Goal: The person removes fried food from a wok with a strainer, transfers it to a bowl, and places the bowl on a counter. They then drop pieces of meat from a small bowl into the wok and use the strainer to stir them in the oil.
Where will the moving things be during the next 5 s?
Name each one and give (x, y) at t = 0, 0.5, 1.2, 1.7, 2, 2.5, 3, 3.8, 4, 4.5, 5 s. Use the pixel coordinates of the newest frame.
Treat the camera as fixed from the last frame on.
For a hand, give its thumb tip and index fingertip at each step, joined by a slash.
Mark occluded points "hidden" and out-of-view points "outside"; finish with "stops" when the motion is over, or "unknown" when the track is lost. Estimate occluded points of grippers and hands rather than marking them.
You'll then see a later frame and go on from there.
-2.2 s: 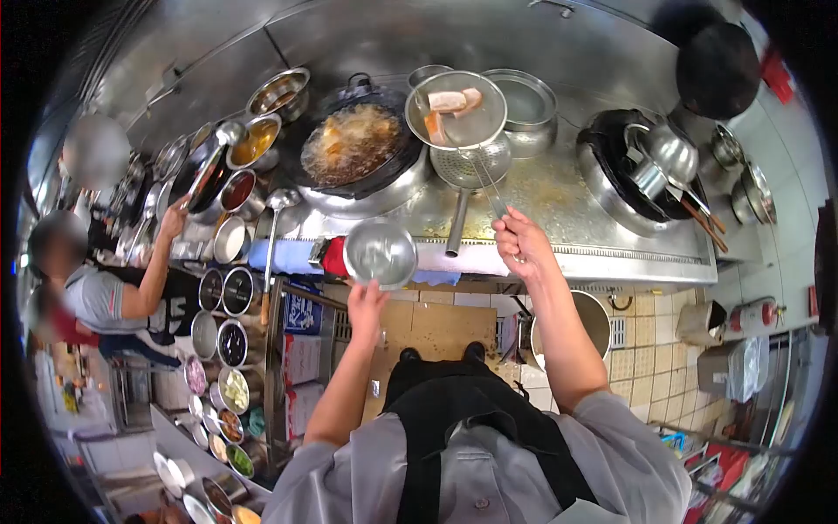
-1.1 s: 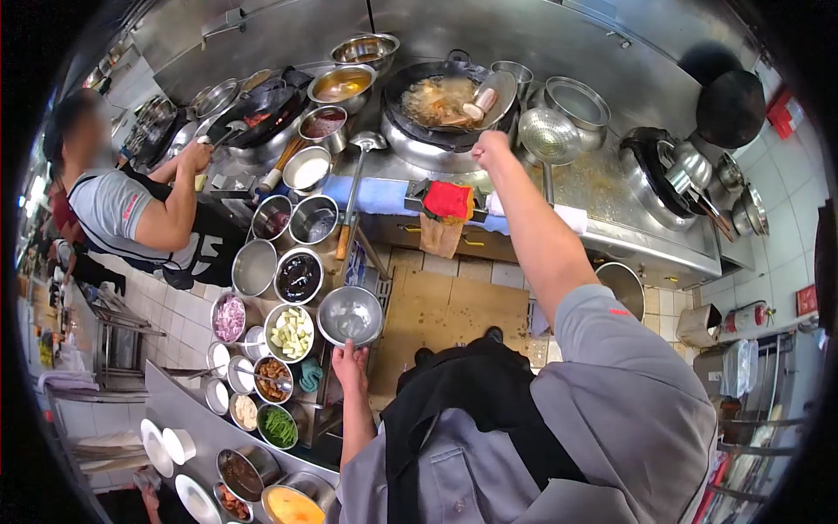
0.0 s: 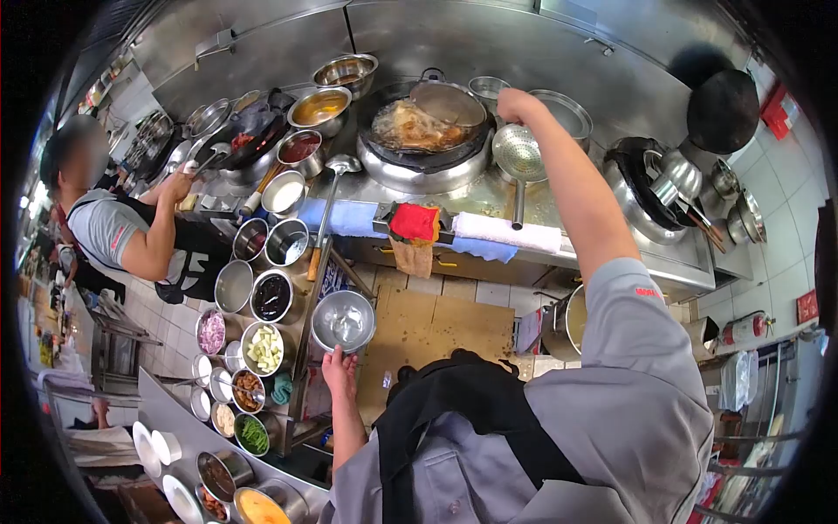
flat mesh strainer with metal handle: (448, 103) (479, 104) (424, 99) (443, 101) (440, 101) (458, 92) (428, 91) (426, 128) stops
small steel bowl: (343, 322) (357, 337) (371, 327) (361, 328) (354, 332) (343, 337) (331, 354) (355, 424) (391, 490) outside outside
left hand: (338, 347)/(339, 346) (356, 363)/(356, 363) (366, 355)/(368, 357) (357, 357)/(358, 357) (353, 361)/(353, 361) (343, 365)/(346, 366) (334, 381)/(336, 381) (363, 455)/(349, 455) (375, 515)/(364, 513) (434, 483)/(431, 480) (410, 459)/(407, 455)
right hand: (508, 114)/(507, 115) (558, 93)/(545, 88) (514, 128)/(506, 125) (540, 142)/(530, 135) (502, 141)/(497, 139) (486, 147)/(485, 151) (458, 141)/(459, 145) (452, 360)/(443, 358) (462, 360)/(456, 358) (430, 360)/(427, 359) (514, 330)/(514, 326)

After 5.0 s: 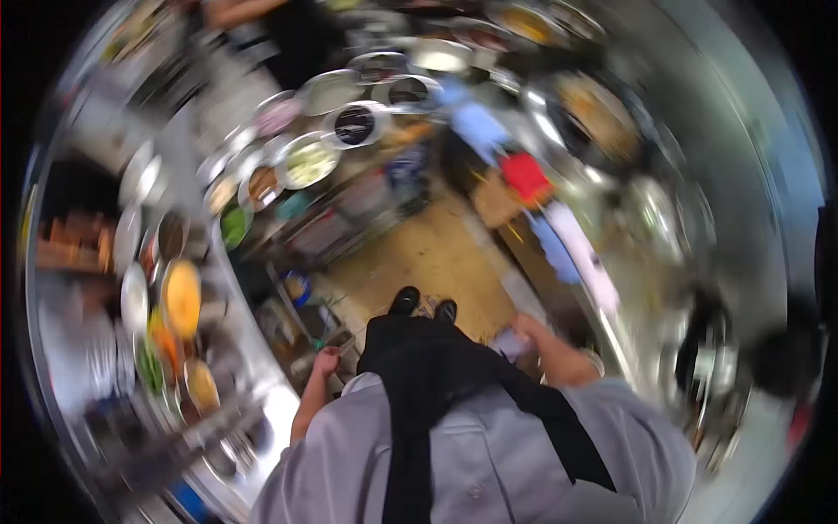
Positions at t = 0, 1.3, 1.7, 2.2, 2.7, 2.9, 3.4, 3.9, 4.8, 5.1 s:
orange towel: (496, 203) (461, 212) (490, 213) stops
left hand: (339, 352)/(339, 347) (413, 238)/(408, 234) (389, 285)/(390, 277) (351, 317)/(349, 314) (360, 296)/(359, 298) (356, 313)/(357, 310) (354, 301)/(351, 303) stops
right hand: (512, 333)/(514, 329) (427, 356)/(426, 356) (428, 373)/(427, 373) (422, 393)/(419, 394) (427, 390)/(422, 391) (424, 397)/(418, 398) (425, 396)/(420, 398) (418, 394)/(421, 396) (425, 395)/(423, 395) (426, 392)/(424, 391)

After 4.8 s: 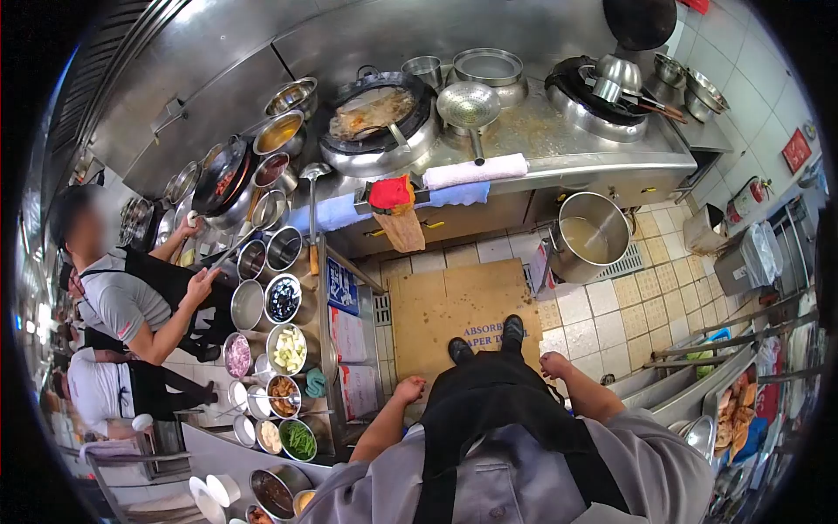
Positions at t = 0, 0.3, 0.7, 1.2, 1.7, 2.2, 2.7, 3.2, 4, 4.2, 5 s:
flat mesh strainer with metal handle: (375, 109) (375, 109) (375, 109) (375, 109) (375, 109) (375, 109) (375, 109) (375, 109) (375, 109) (375, 109) (377, 73)
left hand: (424, 382)/(425, 384) (423, 385)/(426, 384) (422, 386)/(424, 385) (423, 385)/(426, 384) (423, 383)/(426, 384) (428, 377)/(429, 378) (420, 387)/(425, 387) (426, 379)/(428, 380) (419, 380)/(421, 379) (408, 397)/(410, 395) (401, 402)/(404, 400)
right hand: (539, 362)/(539, 365) (537, 360)/(537, 363) (536, 364)/(537, 366) (536, 361)/(536, 361) (539, 370)/(541, 366) (510, 352)/(507, 357) (549, 374)/(547, 374) (536, 358)/(536, 364) (510, 334)/(511, 334) (466, 259)/(465, 265) (389, 118)/(398, 110)

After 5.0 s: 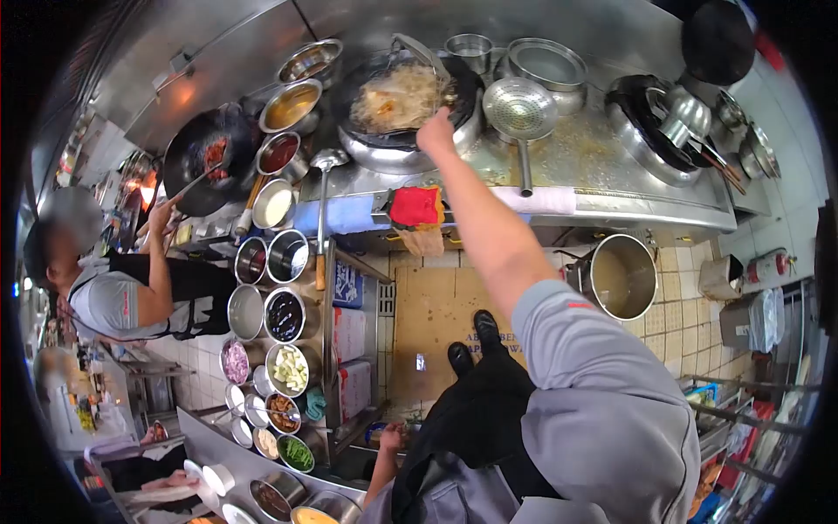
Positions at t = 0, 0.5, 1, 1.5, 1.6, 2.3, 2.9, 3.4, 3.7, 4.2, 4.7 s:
flat mesh strainer with metal handle: (419, 55) (482, 76) (607, 78) (434, 28) (415, 31) (389, 78) (408, 98) stops
left hand: (398, 424)/(401, 421) (379, 377)/(381, 375) (394, 406)/(397, 404) (393, 380)/(395, 379) (397, 386)/(397, 384) (400, 428)/(402, 428) (402, 363)/(401, 368) (432, 385)/(428, 385) (407, 417)/(403, 417) (418, 400)/(417, 402) (411, 411)/(411, 415)
right hand: (429, 125)/(442, 115) (458, 127)/(466, 125) (598, 135)/(602, 131) (504, 122)/(504, 104) (473, 118)/(473, 101) (421, 137)/(425, 121) (488, 378)/(488, 377) (548, 407)/(553, 405) (531, 405)/(532, 408) (539, 396)/(537, 396) (545, 408)/(542, 408)

